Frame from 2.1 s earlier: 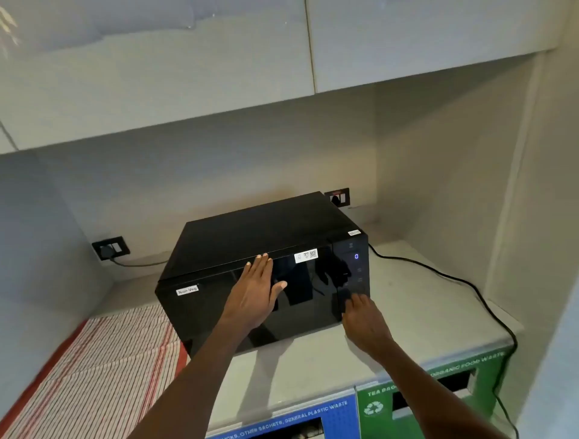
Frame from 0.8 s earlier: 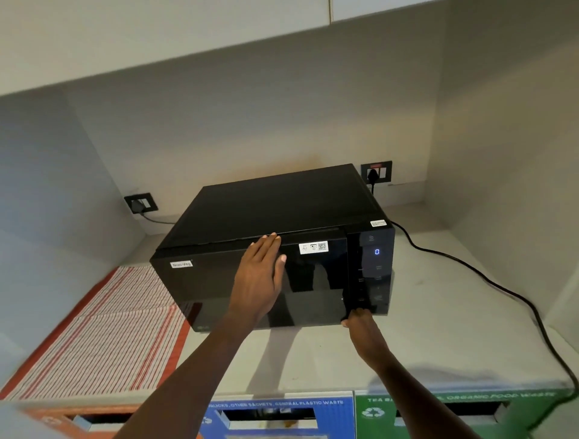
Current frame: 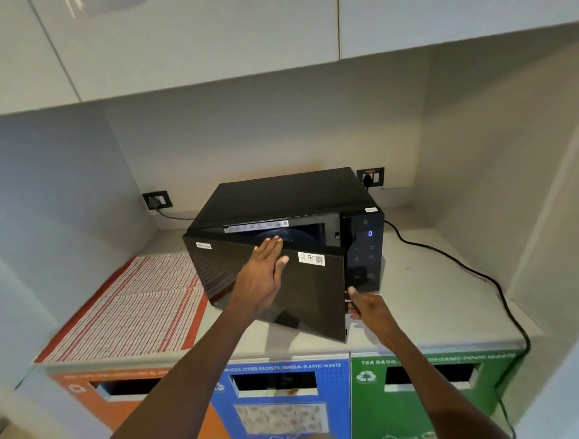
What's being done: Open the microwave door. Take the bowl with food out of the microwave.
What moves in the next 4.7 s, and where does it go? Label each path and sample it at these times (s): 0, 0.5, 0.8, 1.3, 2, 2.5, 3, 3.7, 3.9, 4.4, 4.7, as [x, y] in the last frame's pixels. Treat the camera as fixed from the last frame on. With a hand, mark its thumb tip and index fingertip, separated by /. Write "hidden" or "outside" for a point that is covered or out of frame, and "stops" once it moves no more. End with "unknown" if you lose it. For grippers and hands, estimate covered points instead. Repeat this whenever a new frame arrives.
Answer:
black microwave door: [269, 285] [251, 315] [229, 326] [185, 345] [174, 348] [160, 342] stops
glass bowl with yellow food: hidden [276, 253] [276, 253] [276, 253] [276, 253] [276, 253] [276, 253] [276, 253] [276, 252] [273, 257] [270, 268]
left hand: [284, 258]/[278, 239] [237, 290]/[239, 270] [202, 299]/[209, 284] [163, 327]/[162, 307] [141, 335]/[150, 323] [218, 299]/[217, 301] [242, 282]/[243, 291] [254, 262]/[257, 257] [259, 259]/[267, 254] [255, 258]/[264, 257] [249, 267]/[258, 264]
right hand: [348, 289]/[342, 298] [316, 359]/[312, 362] [279, 397]/[278, 404] outside [260, 372]/[256, 376] [300, 329]/[297, 331] [308, 277]/[307, 281] [289, 243]/[292, 254] [287, 246]/[291, 257] [288, 251]/[290, 262] [284, 259]/[292, 274]

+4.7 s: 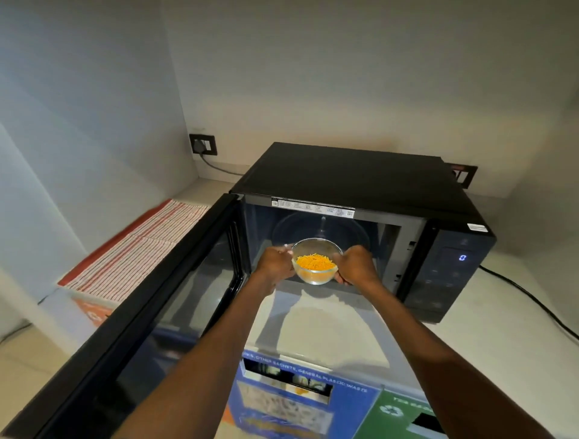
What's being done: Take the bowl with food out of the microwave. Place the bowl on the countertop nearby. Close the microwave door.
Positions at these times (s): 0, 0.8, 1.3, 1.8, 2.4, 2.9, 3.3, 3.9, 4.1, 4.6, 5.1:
black microwave door: [167, 319] [167, 319] [167, 319] [167, 319] [167, 319] [167, 319] [167, 319] [167, 319] [167, 319] [167, 319] [209, 292]
glass bowl with yellow food: [316, 262] [270, 243] [192, 198] [138, 197] [145, 221] [163, 240] [172, 250] stops
left hand: [291, 254]/[303, 254] [237, 232]/[234, 235] [158, 182]/[155, 181] [102, 182]/[101, 180] [122, 212]/[123, 212] [142, 228]/[143, 237] unknown
right hand: [335, 255]/[340, 275] [301, 227]/[304, 249] [222, 179]/[217, 196] [159, 187]/[161, 192] [158, 215]/[164, 216] [175, 236]/[167, 234] [181, 246]/[181, 247] [176, 233]/[184, 233] [170, 208]/[177, 210] [181, 186]/[180, 186] [185, 226]/[190, 229]

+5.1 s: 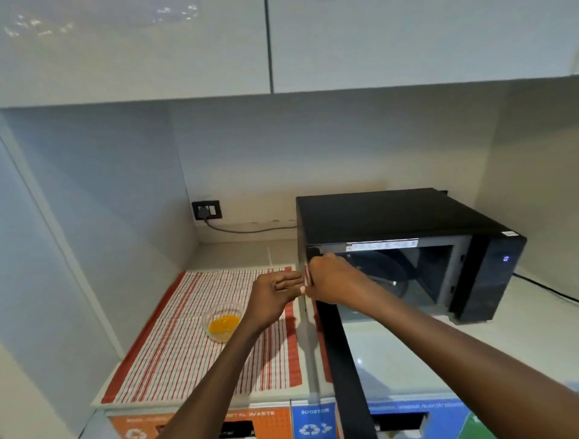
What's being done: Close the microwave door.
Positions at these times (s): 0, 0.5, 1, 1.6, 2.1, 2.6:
black microwave door: [333, 346] [358, 350] [398, 337] [392, 307] [385, 294] [378, 290]
left hand: [301, 289]/[299, 274] [325, 285]/[322, 253] [372, 292]/[380, 269] [398, 269]/[398, 246] [395, 263]/[394, 236] [392, 258]/[392, 231]
right hand: [304, 285]/[310, 287] [338, 307]/[358, 302] [429, 312]/[419, 301] [491, 284]/[477, 267] [489, 267]/[487, 255] [485, 258]/[478, 238]

